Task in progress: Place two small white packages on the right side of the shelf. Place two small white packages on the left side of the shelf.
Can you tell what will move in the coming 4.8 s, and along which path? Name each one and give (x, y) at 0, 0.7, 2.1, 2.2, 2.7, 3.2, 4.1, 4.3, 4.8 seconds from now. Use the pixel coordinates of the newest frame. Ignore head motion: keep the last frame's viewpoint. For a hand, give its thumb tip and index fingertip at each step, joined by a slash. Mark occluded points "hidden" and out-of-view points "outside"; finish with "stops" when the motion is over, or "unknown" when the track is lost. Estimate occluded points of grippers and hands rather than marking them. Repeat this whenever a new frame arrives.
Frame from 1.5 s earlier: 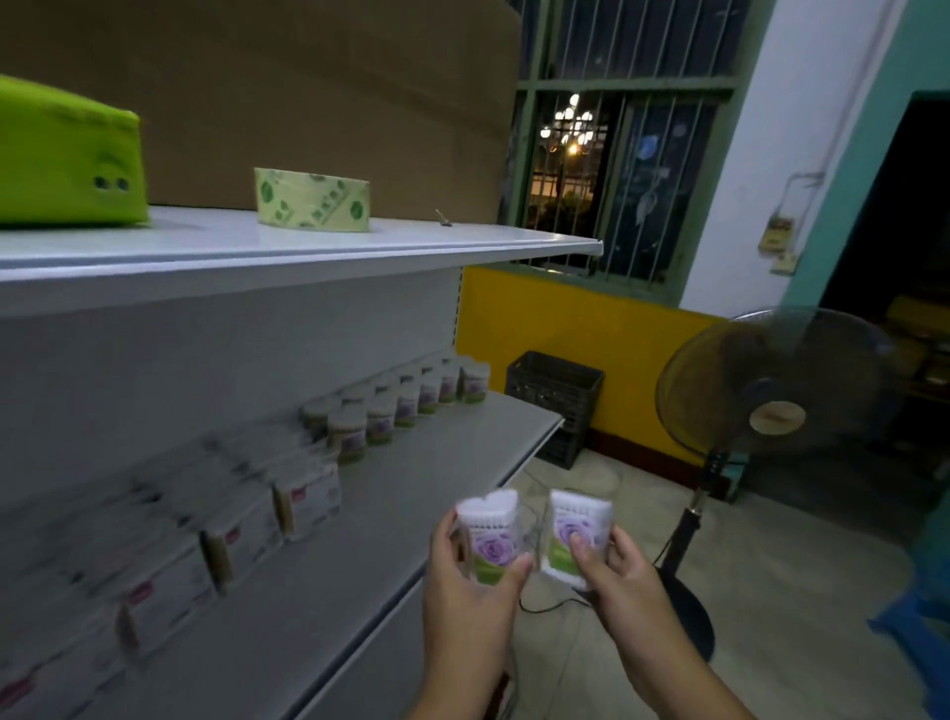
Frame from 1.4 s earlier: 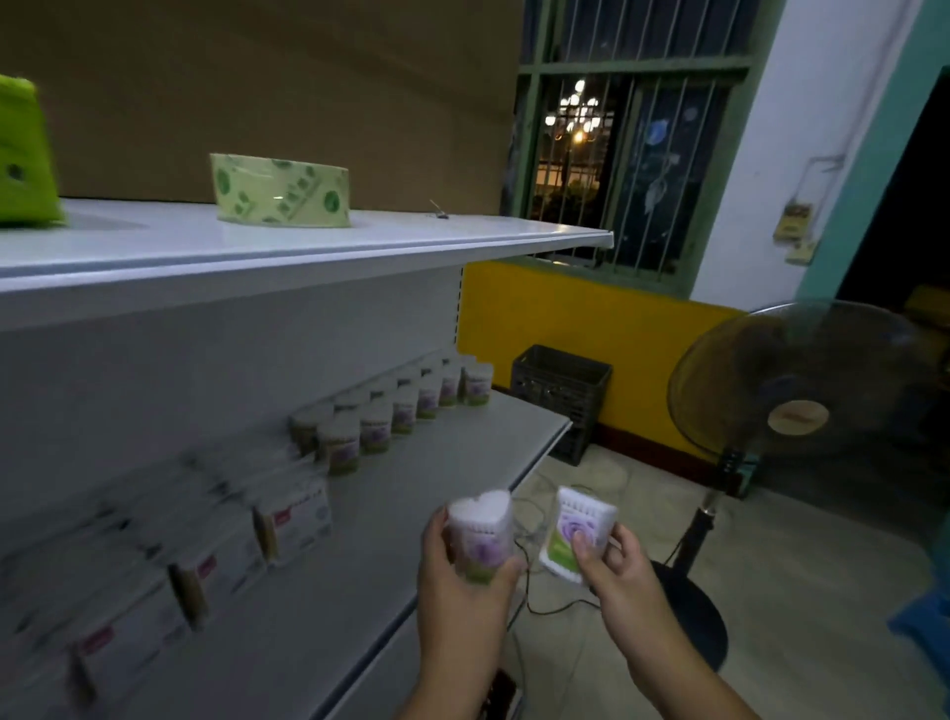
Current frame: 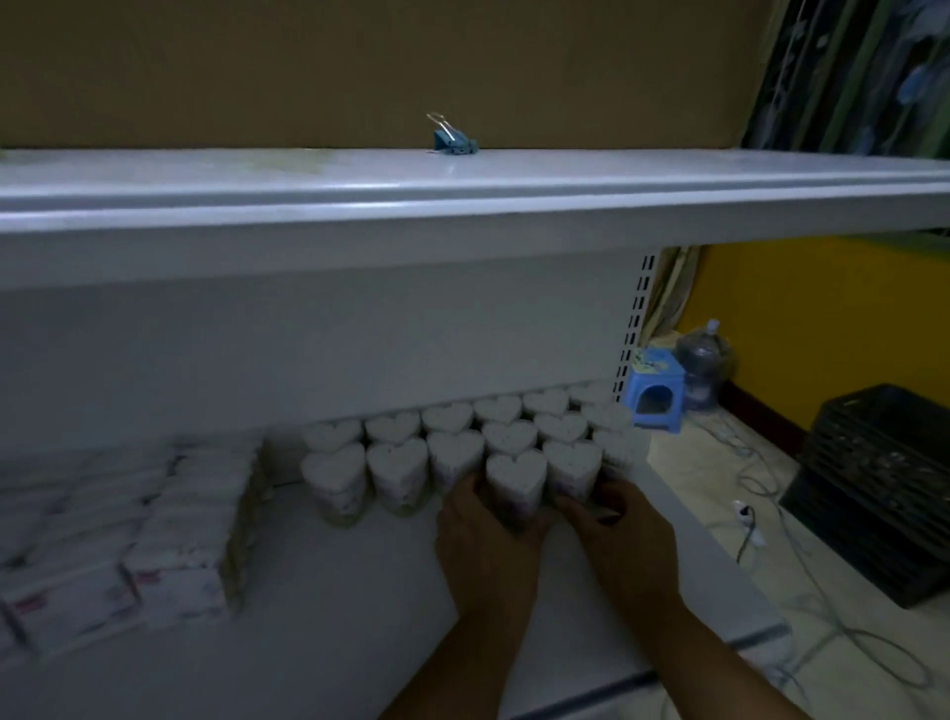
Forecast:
flat white cotton swab packet: hidden hidden outside outside outside hidden hidden outside (29, 683)
left hand: (551, 509)/(479, 463) outside unknown
right hand: (559, 497)/(587, 491) outside outside outside outside outside unknown

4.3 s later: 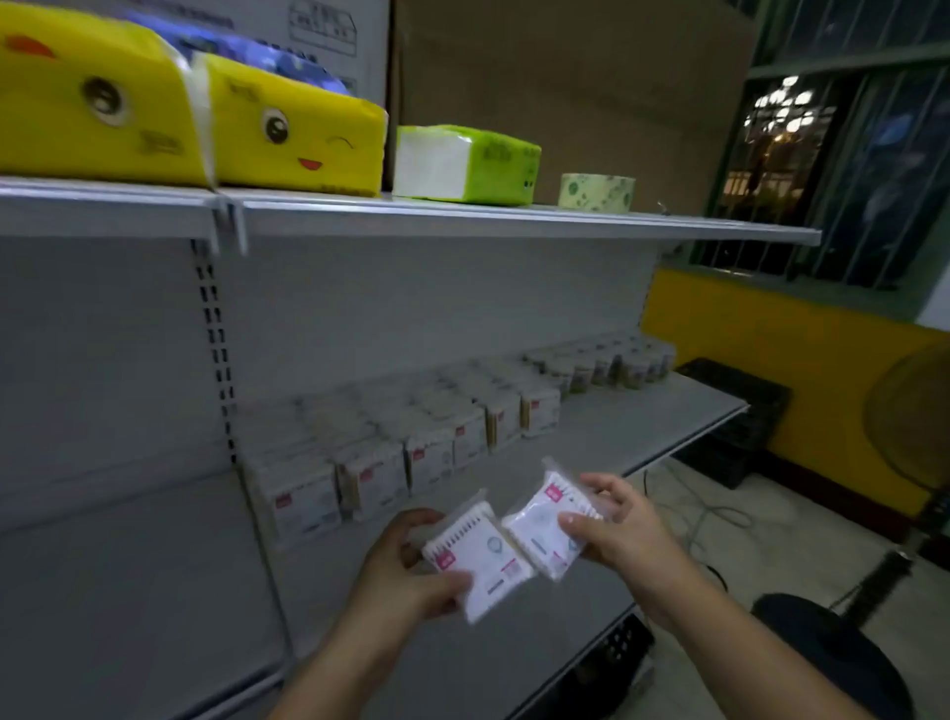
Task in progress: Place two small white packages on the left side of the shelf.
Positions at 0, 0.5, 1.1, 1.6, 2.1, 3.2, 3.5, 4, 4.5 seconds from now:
flat white cotton swab packet: (478, 560) (499, 432) (485, 439) hidden hidden hidden hidden hidden hidden
flat white cotton swab packet: (554, 523) (547, 427) (516, 427) stops
left hand: (470, 590)/(450, 534) (496, 454)/(488, 422) (476, 449)/(472, 383) (507, 431)/(471, 368) outside unknown
right hand: (557, 523)/(568, 488) (547, 424)/(542, 401) (511, 445)/(497, 401) (516, 425)/(492, 390) outside unknown

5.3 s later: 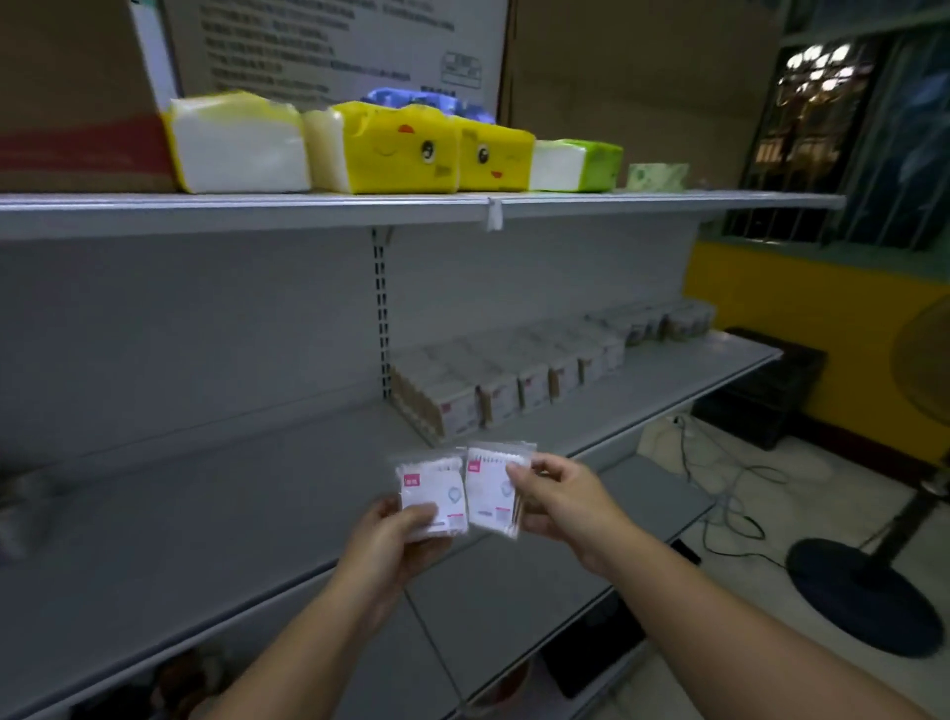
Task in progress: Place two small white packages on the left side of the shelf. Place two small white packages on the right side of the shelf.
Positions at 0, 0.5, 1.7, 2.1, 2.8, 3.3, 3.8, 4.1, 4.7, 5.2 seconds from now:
flat white cotton swab packet: (432, 497) (480, 422) (582, 369) (570, 370) hidden hidden hidden hidden hidden hidden
flat white cotton swab packet: (494, 488) (549, 417) (621, 361) (617, 359) hidden hidden hidden hidden hidden hidden
left hand: (434, 508)/(433, 500) (483, 434)/(471, 428) (594, 378)/(587, 369) (602, 404)/(594, 379) (440, 396)/(402, 362) outside outside outside outside outside
right hand: (503, 471)/(503, 472) (560, 404)/(561, 397) (632, 358)/(628, 338) (629, 360)/(622, 347) (490, 394)/(457, 353) (127, 642)/(56, 597) outside outside outside outside

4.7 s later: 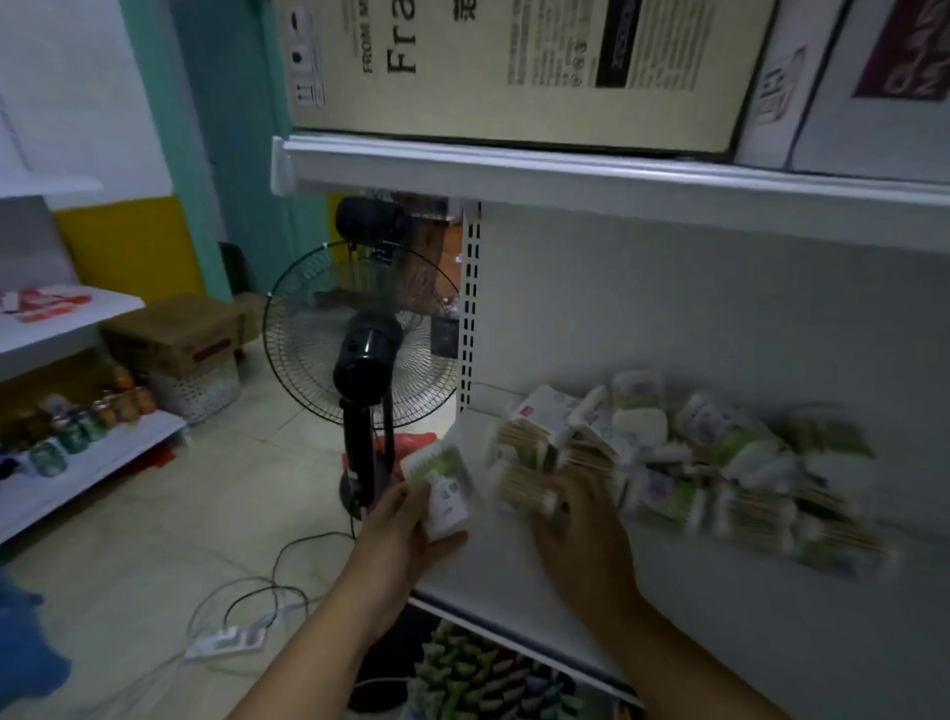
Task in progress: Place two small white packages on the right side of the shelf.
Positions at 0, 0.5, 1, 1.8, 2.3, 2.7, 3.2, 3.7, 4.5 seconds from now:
heart-shaped cotton swab tub: (441, 487) (493, 532) outside hidden hidden hidden hidden hidden hidden
heart-shaped cotton swab tub: (527, 491) (591, 509) outside hidden hidden hidden hidden hidden hidden
left hand: (431, 486)/(446, 482) (510, 552)/(511, 512) outside unknown
right hand: (530, 508)/(546, 476) (626, 519)/(608, 517) outside unknown

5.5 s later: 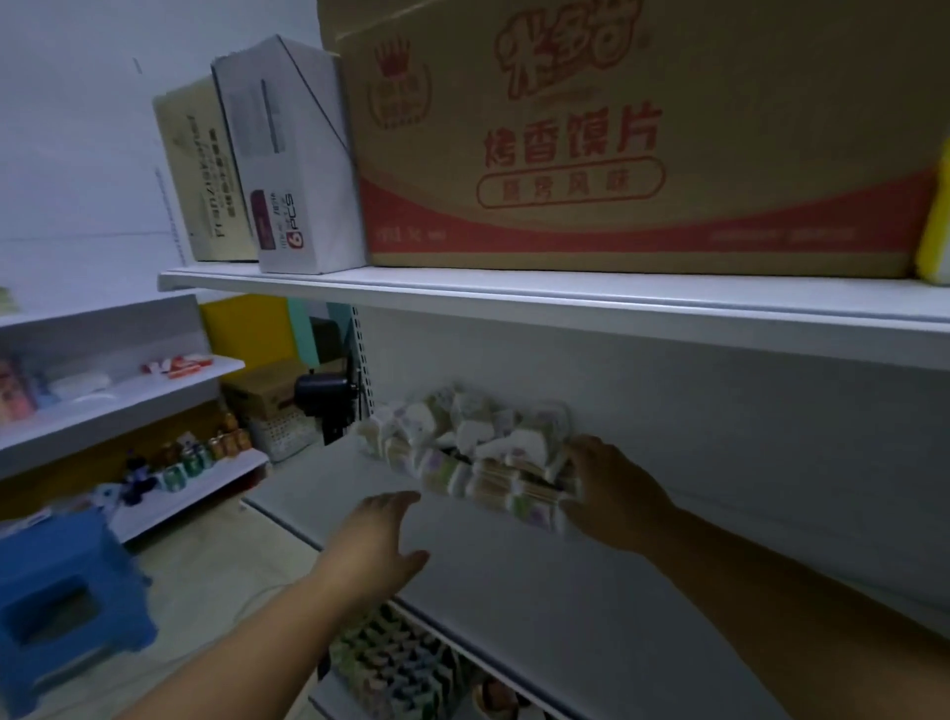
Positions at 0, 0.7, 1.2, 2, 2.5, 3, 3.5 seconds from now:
heart-shaped cotton swab tub: (545, 430) (535, 428) (565, 452) hidden hidden hidden hidden
left hand: (437, 543)/(420, 480) (472, 437)/(468, 368) (512, 483)/(531, 398) unknown
right hand: (554, 496)/(562, 446) (514, 455)/(560, 419) (555, 486)/(597, 424) unknown

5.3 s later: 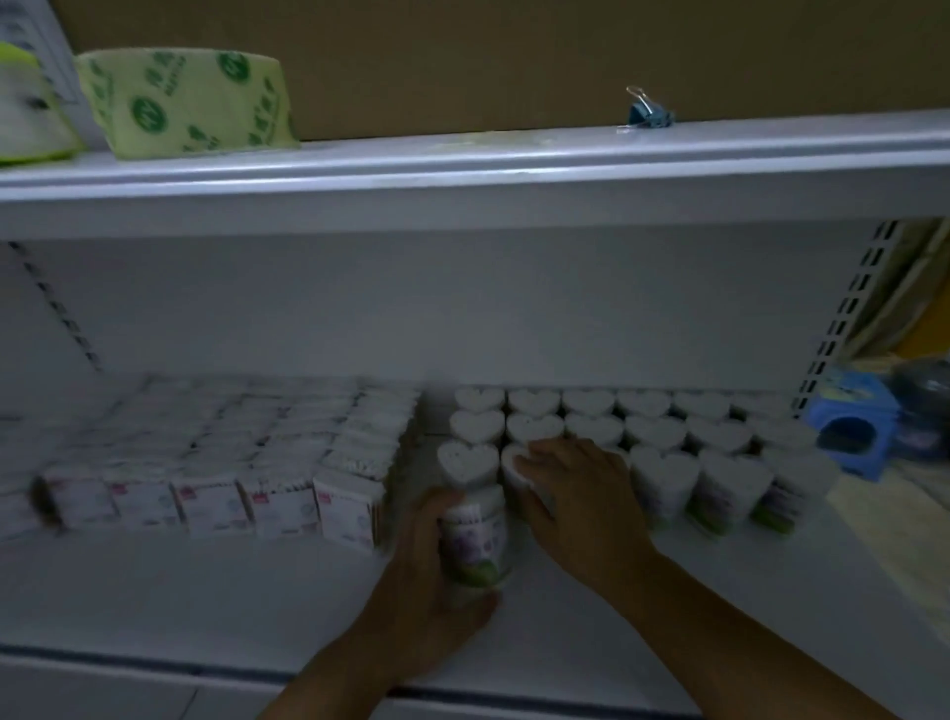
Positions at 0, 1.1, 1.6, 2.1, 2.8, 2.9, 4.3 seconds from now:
left hand: (502, 577)/(468, 482) (39, 545)/(49, 464) outside outside outside outside outside
right hand: (525, 495)/(523, 472) (103, 519)/(113, 448) outside outside outside outside outside

